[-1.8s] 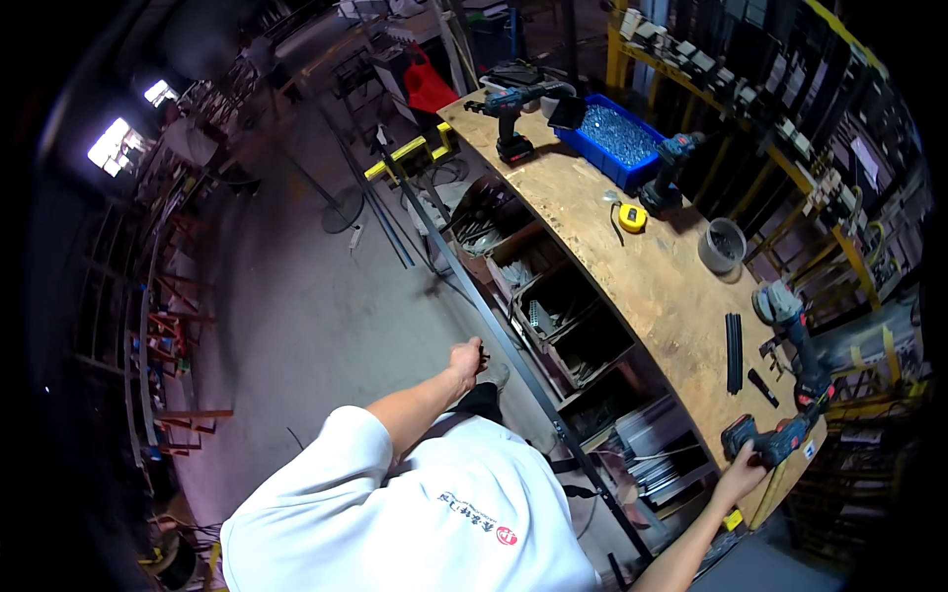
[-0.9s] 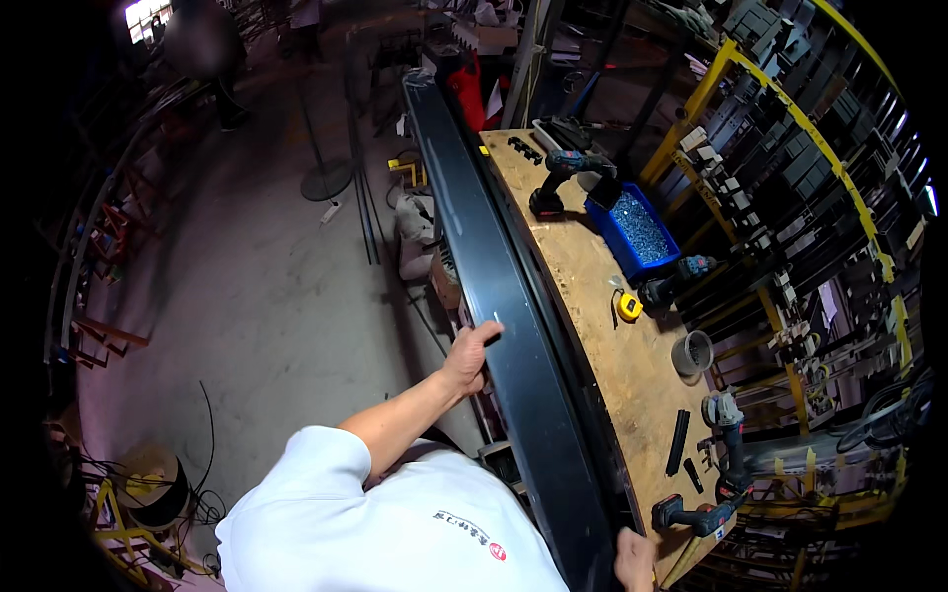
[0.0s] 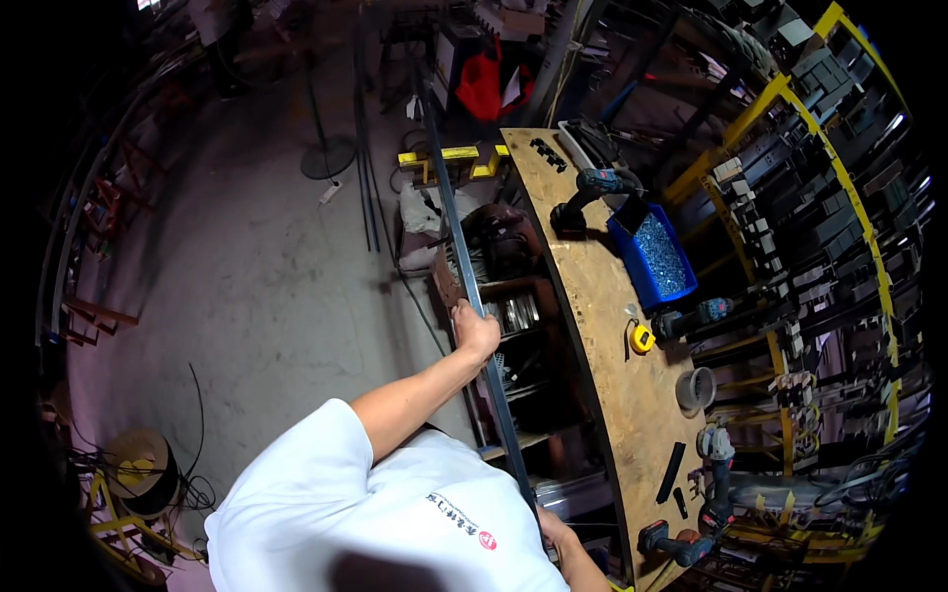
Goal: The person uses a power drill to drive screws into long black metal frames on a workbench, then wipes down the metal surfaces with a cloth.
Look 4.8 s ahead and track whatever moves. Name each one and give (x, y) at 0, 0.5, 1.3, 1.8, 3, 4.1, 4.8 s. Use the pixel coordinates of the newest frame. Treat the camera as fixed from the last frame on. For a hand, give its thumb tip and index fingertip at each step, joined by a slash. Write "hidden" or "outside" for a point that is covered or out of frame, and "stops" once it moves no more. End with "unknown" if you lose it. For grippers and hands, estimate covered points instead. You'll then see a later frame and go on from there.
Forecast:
wide black metal profile: (490, 363) (478, 353) (488, 436) (478, 398) (479, 453) (488, 493) (479, 487)
clear plastic protective film: hidden hidden hidden hidden (521, 521) (499, 531) (505, 546)
left hand: (485, 315)/(471, 307) (473, 295)/(459, 293) (507, 272)/(517, 260) (479, 399)/(489, 392) (533, 516)/(536, 503) (526, 560)/(532, 545) (523, 560)/(534, 548)
right hand: (527, 496)/(517, 513) (531, 498)/(517, 509) (507, 492)/(505, 493) (501, 444)/(504, 440) outside outside outside

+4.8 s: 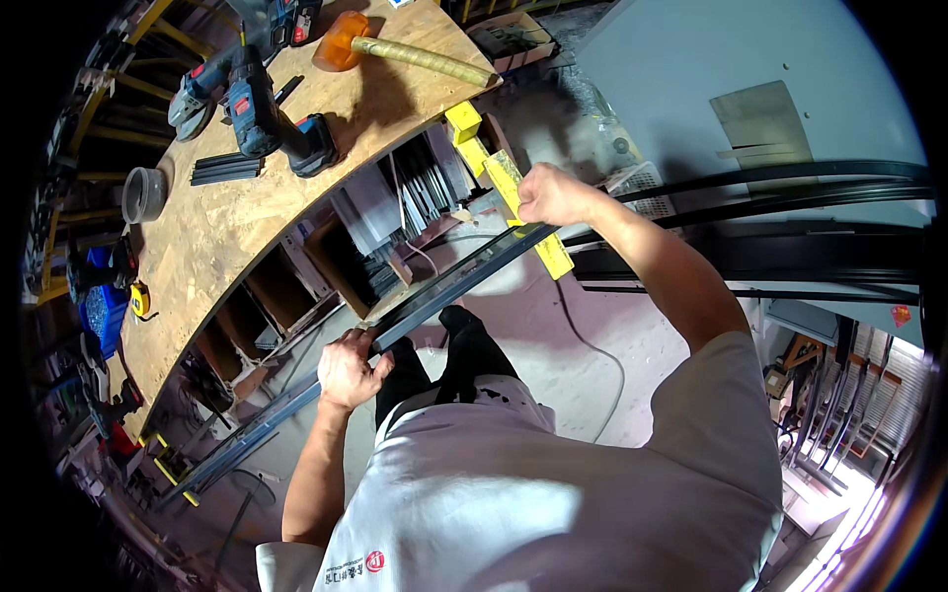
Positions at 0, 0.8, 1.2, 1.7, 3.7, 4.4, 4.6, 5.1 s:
wide black metal profile: (370, 343) (369, 352) (352, 362) (362, 329) (362, 329) (313, 378) (286, 397) (256, 433)
clear plastic protective film: (444, 281) (421, 298) (307, 399) (274, 357) (314, 242) (161, 554) (289, 490) (205, 357)
left hand: (389, 359)/(376, 335) (388, 358)/(374, 340) (384, 368)/(349, 317) (364, 307)/(369, 312) (349, 264)/(360, 266) (154, 562)/(157, 560) (321, 572)/(308, 579) (226, 445)/(216, 452)
right hand: (524, 216)/(538, 212) (461, 247)/(484, 253) (234, 506)/(261, 498) (610, 199)/(613, 203) (404, 269)/(403, 261) (417, 268)/(417, 265) (414, 267)/(419, 263) (282, 356)/(287, 350)

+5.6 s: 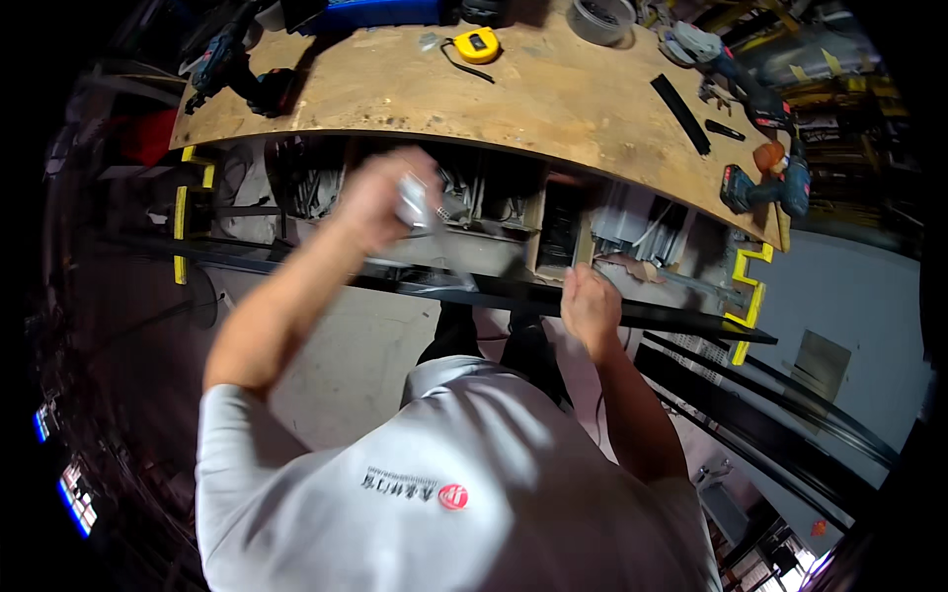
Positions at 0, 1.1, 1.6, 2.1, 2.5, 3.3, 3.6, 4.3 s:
wide black metal profile: (432, 284) (340, 272) (308, 270) (302, 255) (262, 256) (236, 252) (233, 251) (246, 252)
clear plastic protective film: (416, 207) (195, 207) (273, 261) (87, 272) (164, 293) (127, 226) (104, 195) (110, 198)
left hand: (418, 155)/(425, 166) (217, 197)/(221, 208) (281, 256)/(280, 262) (52, 260)/(60, 258) (171, 311)/(174, 330) (119, 215)/(130, 211) (92, 186)/(101, 181) (109, 191)/(118, 194)
right hand: (570, 272)/(577, 281) (348, 249)/(366, 252) (379, 257)/(390, 264) (388, 254)/(399, 261) (283, 268)/(297, 246) (254, 264)/(258, 245) (247, 264)/(251, 247) (253, 270)/(255, 253)

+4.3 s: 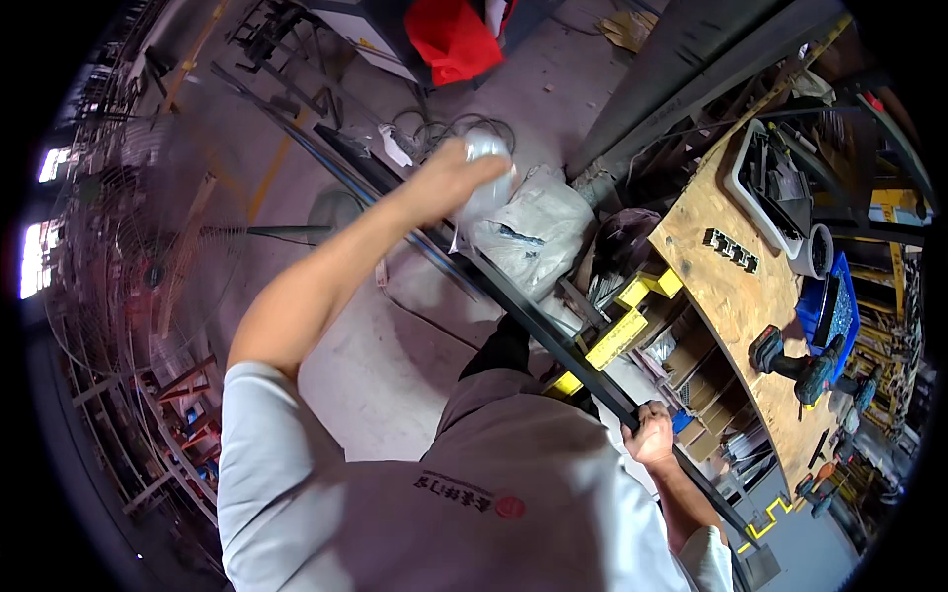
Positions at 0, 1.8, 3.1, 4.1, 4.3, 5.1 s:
wide black metal profile: (615, 400) (610, 389) (715, 438) stops
clear plastic protective film: (487, 170) outside (665, 578) outside stops
right hand: (625, 431)/(638, 421) (622, 431)/(633, 423) (655, 583)/(656, 567) outside/(700, 591) outside/(707, 589) outside

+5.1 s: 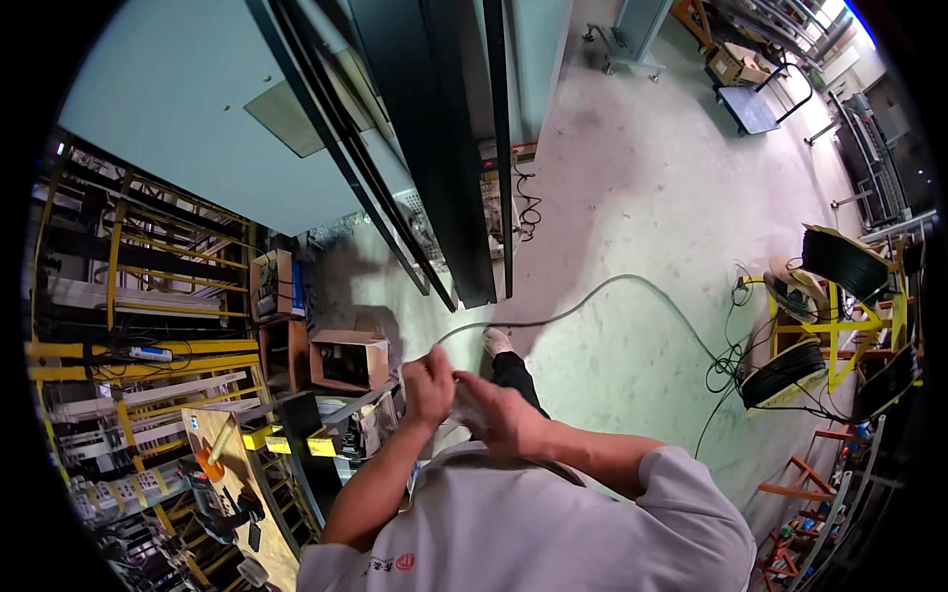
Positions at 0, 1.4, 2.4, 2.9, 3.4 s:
narrow black metal profile: (353, 148) (340, 60) (227, 415) outside outside
left hand: (435, 350)/(442, 374) (397, 417)/(408, 414) (371, 484)/(355, 470) outside outside
right hand: (464, 427)/(457, 374) (338, 77)/(351, 68) (223, 496)/(225, 470) outside (375, 495)/(364, 487)

